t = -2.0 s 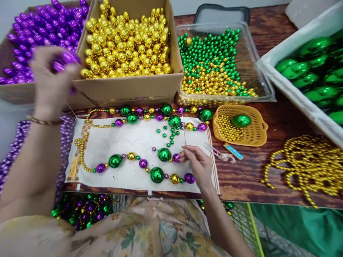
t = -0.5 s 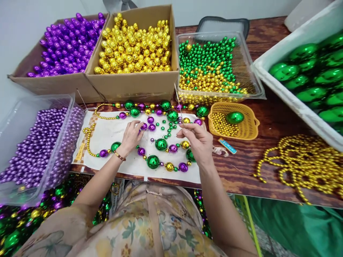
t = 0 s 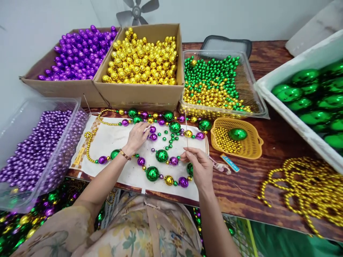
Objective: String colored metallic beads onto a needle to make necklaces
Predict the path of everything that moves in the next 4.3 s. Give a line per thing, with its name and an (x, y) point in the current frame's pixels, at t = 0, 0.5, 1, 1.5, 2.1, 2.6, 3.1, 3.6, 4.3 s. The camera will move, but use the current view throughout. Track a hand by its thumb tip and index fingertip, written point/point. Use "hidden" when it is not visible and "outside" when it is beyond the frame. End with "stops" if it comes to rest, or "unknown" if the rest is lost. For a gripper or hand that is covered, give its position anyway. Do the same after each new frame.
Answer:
long beading needle: (186, 131) (184, 135) (184, 135) (172, 130) (170, 130) (172, 124) (195, 128) (188, 129) (170, 137)
large gold bead: hidden hidden (161, 64) (163, 106) (163, 108) (173, 119) (193, 134) (188, 138) (176, 145)
left hand: (149, 129)/(151, 127) (154, 79)/(156, 77) (165, 67)/(165, 67) (159, 101)/(162, 104) (163, 104)/(165, 102) (174, 118)/(176, 112) (156, 140)/(159, 140) (168, 147)/(169, 149) (157, 120)/(159, 117)
right hand: (187, 152)/(185, 150) (185, 153)/(183, 152) (187, 150)/(183, 148) (181, 150)/(176, 148) (178, 150)/(173, 149) (176, 141)/(172, 140) (190, 143)/(189, 144) (188, 147)/(185, 146) (180, 155)/(177, 153)

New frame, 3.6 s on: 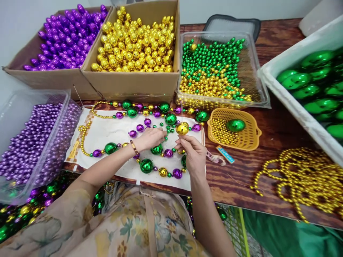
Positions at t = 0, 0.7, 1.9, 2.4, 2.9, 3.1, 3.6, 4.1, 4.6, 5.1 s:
long beading needle: (182, 119) (163, 128) (161, 130) (163, 119) (166, 121) (168, 121) (161, 125) (157, 127) (156, 126) (156, 124)
large gold bead: (182, 128) (169, 136) (167, 140) (168, 132) (170, 133) (172, 134) (167, 137) (162, 139) (162, 138) (160, 135)
small green bead: hidden (150, 111) (148, 112) (165, 124) (167, 125) (169, 126) (163, 129) (158, 131) (158, 130) (157, 127)
large purple bead: hidden hidden hidden (149, 129) (153, 130) (154, 126) (147, 105) (145, 102) (144, 104) (146, 107)
left hand: (162, 139)/(163, 140) (149, 111)/(151, 107) (150, 110)/(152, 107) (149, 126)/(150, 124) (153, 134)/(153, 131) (157, 130)/(158, 124) (147, 101)/(149, 98) (141, 94)/(147, 99) (142, 97)/(146, 99) (146, 103)/(150, 100)
right hand: (181, 139)/(179, 137) (173, 146)/(170, 144) (171, 149)/(167, 146) (169, 140)/(168, 140) (171, 141)/(170, 142) (173, 141)/(172, 142) (169, 145)/(167, 146) (166, 146)/(163, 147) (165, 146)/(163, 146) (163, 142)/(161, 143)

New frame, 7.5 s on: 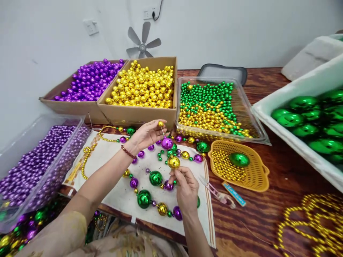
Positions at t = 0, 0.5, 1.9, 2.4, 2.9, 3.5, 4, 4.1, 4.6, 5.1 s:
long beading needle: (168, 146) (163, 147) (164, 135) (168, 140) (172, 141) (164, 142) (172, 134) (184, 126) (199, 119) (174, 126)
large gold bead: (174, 162) (172, 162) (148, 155) (147, 161) (152, 162) (142, 164) (141, 166) (141, 167) stops
large purple bead: (167, 143) (162, 143) (156, 145) (155, 152) (150, 154) (141, 158) (143, 165) (142, 165) (141, 164) (131, 164)
small gold bead: (160, 124) (151, 126) hidden hidden hidden hidden hidden hidden hidden hidden
left hand: (161, 121)/(164, 121) (150, 121)/(154, 125) (164, 134)/(163, 138) (165, 144)/(164, 149) (162, 149)/(160, 153) (152, 153)/(152, 157) (152, 159)/(153, 161) (151, 160)/(154, 162) (144, 157)/(148, 156) (130, 158)/(133, 159)
right hand: (176, 170)/(174, 172) (172, 169)/(171, 172) (166, 138)/(166, 138) (173, 136)/(174, 139) (170, 138)/(171, 142) (161, 138)/(162, 141) (165, 136)/(169, 141) (175, 131)/(178, 136) (179, 129)/(181, 133) (153, 149)/(154, 150)

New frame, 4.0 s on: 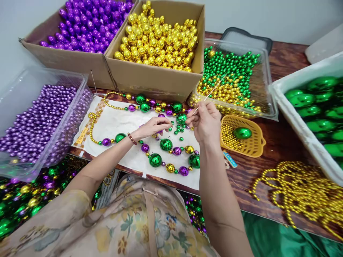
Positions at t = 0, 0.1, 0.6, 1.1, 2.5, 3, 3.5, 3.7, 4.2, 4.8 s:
long beading needle: (206, 98) (228, 87) (266, 74) (228, 82) hidden hidden hidden (176, 106) (164, 112) (147, 120)
large purple bead: (160, 132) (159, 132) (157, 131) (145, 131) hidden hidden (142, 133) stops
large green bead: (242, 133) (242, 133) (242, 133) (242, 133) (245, 133) (249, 136) (181, 126) (163, 132) (145, 120) (137, 102)
left hand: (172, 126)/(172, 129) (170, 127)/(171, 129) (162, 125)/(165, 124) (145, 126)/(147, 127) (250, 136)/(251, 134) (267, 152)/(278, 135) (198, 136)/(194, 116) (174, 141)/(167, 124) (143, 115)/(143, 113) (130, 93)/(137, 97)
right hand: (200, 100)/(196, 107) (216, 93)/(211, 101) (230, 88)/(225, 94) (191, 110)/(187, 113) unknown

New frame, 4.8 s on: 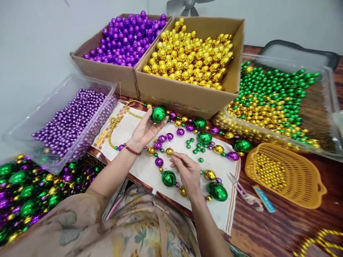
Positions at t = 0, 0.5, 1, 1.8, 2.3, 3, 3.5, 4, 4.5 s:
long beading needle: (166, 136) (168, 138) (167, 139) (169, 126) (170, 139) (175, 140) (211, 134) (190, 134) (184, 140)
large green bead: (158, 114) (160, 116) (162, 123) (173, 139) (177, 152) (181, 152) (206, 147) (197, 150) (199, 157)
left hand: (153, 106)/(159, 111) (158, 111)/(162, 108) (161, 124)/(163, 113) (166, 136)/(171, 126) (178, 139)/(180, 139) (186, 142)/(188, 144) (187, 132)/(190, 134) (188, 139)/(189, 141) (211, 148)/(211, 150)
right hand: (173, 157)/(169, 155) (173, 156)/(170, 154) (171, 151)/(168, 150) (172, 151)/(171, 150) (174, 158)/(173, 160) (181, 160)/(181, 163) (196, 157)/(195, 158) (187, 158)/(185, 160) (188, 164)/(186, 167)

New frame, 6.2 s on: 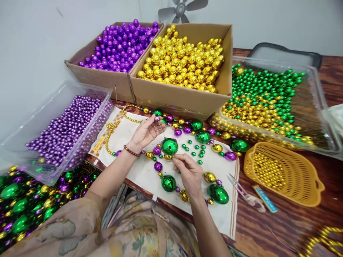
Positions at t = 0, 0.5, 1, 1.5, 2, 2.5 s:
long beading needle: (163, 133) (161, 125) (176, 112) (189, 114) (194, 114) (203, 108)
large green bead: (170, 146) (165, 140) (171, 130) (163, 132) (155, 131) (148, 139)
small light purple bead: (157, 119) (162, 129) hidden hidden hidden hidden
left hand: (157, 114)/(160, 118) (163, 124)/(165, 125) (176, 116)/(175, 118) (178, 124)/(175, 126) (169, 124)/(167, 127) (158, 133)/(158, 134)
right hand: (174, 158)/(172, 159) (166, 148)/(172, 138) (166, 138)/(173, 127) (187, 107)/(187, 114) (178, 113)/(179, 118) (188, 116)/(186, 121)

